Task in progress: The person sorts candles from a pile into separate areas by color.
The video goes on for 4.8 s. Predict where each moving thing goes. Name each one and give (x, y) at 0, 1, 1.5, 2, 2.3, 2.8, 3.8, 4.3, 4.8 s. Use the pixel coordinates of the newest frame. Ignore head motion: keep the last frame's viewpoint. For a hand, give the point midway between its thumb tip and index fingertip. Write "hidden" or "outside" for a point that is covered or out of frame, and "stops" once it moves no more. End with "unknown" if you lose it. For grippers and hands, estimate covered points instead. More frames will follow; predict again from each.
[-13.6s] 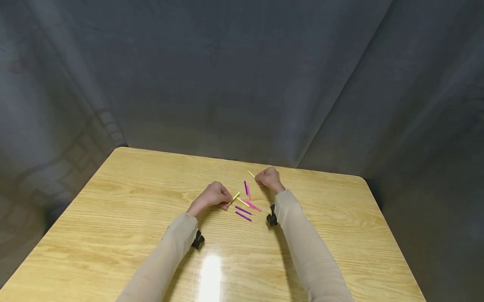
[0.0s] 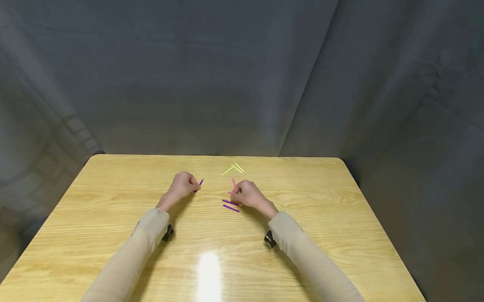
purple candle: (230, 202) (229, 202) (228, 201) (224, 199) (221, 199) stops
left hand: (199, 189) (197, 188) (197, 188) (197, 187) (198, 187) (206, 187) (219, 200) stops
right hand: (235, 200) (234, 203) (235, 204) (229, 202) (226, 201) (223, 200) (234, 206) (234, 211) (234, 212)

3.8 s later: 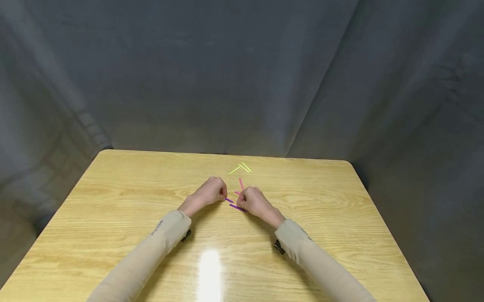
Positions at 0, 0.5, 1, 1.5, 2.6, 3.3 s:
purple candle: (227, 199) (227, 201) (227, 198) (226, 197) (216, 193) (201, 184)
left hand: (227, 200) (228, 201) (227, 200) (226, 199) (215, 195) (200, 187)

